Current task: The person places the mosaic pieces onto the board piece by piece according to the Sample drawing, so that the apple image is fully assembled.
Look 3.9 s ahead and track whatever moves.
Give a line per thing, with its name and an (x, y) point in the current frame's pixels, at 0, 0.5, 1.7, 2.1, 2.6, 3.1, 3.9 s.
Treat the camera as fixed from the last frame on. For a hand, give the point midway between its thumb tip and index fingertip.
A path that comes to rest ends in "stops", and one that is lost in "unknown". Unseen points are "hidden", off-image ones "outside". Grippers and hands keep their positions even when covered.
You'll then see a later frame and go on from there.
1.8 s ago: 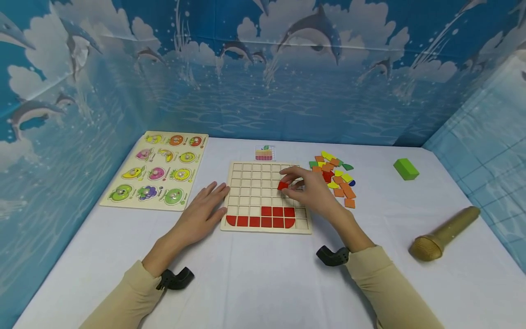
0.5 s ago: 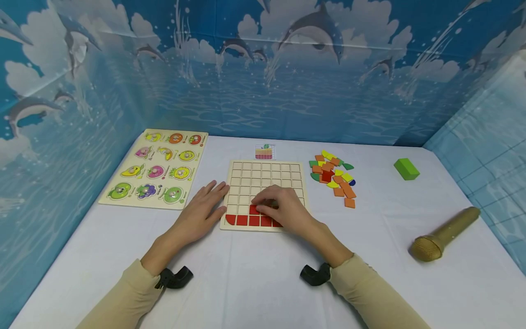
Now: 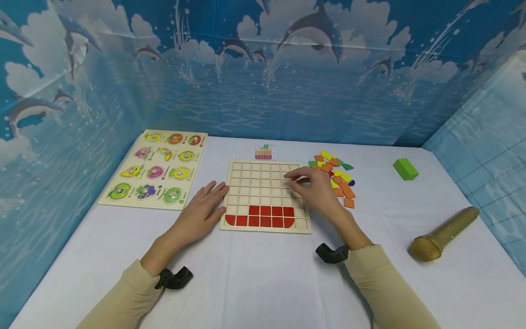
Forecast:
red square tile: (326, 176) (326, 175) (279, 192) (259, 203) (247, 209) (242, 210) (241, 209)
right hand: (295, 181) (328, 174) (286, 192) (267, 205) (254, 210) (249, 211) (250, 211)

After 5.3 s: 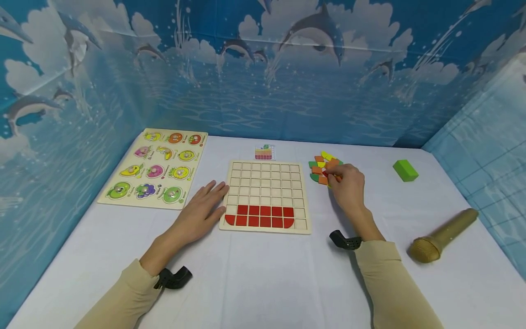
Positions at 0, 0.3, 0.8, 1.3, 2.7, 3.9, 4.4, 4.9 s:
red square tile: (326, 173) (327, 173) (327, 175) (331, 176) (251, 199) (230, 209) stops
right hand: (336, 172) (334, 172) (333, 175) (334, 176) (259, 195) (237, 205) (266, 185) (309, 169)

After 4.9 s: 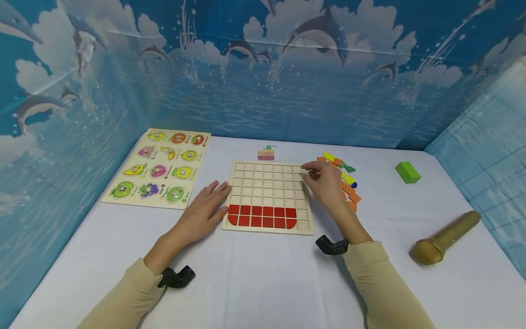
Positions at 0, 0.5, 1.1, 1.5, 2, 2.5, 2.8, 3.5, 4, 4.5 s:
orange square tile: (328, 170) (324, 171) (318, 170) (294, 183) (290, 192) stops
orange square tile: hidden hidden hidden hidden hidden hidden hidden (322, 184) (296, 192) (289, 202)
right hand: (312, 170) (326, 168) (326, 169) (304, 183) (298, 192) (301, 185) (318, 175) (327, 181) (303, 193) (293, 202)

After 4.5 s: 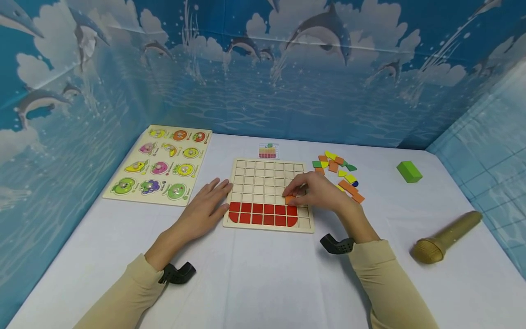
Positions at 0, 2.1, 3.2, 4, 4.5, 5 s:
orange square tile: (320, 171) (314, 172) (280, 191) stops
right hand: (294, 200) (322, 172) (287, 192) (330, 166) (340, 168) (338, 169)

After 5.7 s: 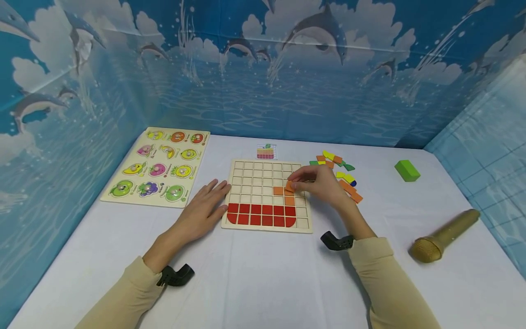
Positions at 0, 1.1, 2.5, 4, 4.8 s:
orange square tile: (290, 186) (279, 199) stops
orange square tile: (330, 164) (330, 164) (330, 165) (271, 187) (268, 190)
right hand: (298, 183) (287, 189) (336, 165) (277, 187) (282, 183)

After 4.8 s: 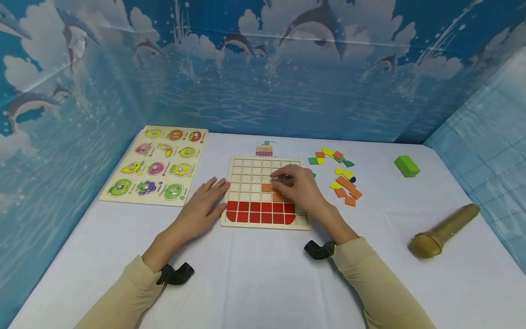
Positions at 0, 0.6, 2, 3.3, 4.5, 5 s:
orange square tile: (356, 194) hidden (337, 187) (266, 197) stops
right hand: (281, 181) (335, 178) (341, 185) (272, 196) (360, 198) (360, 202)

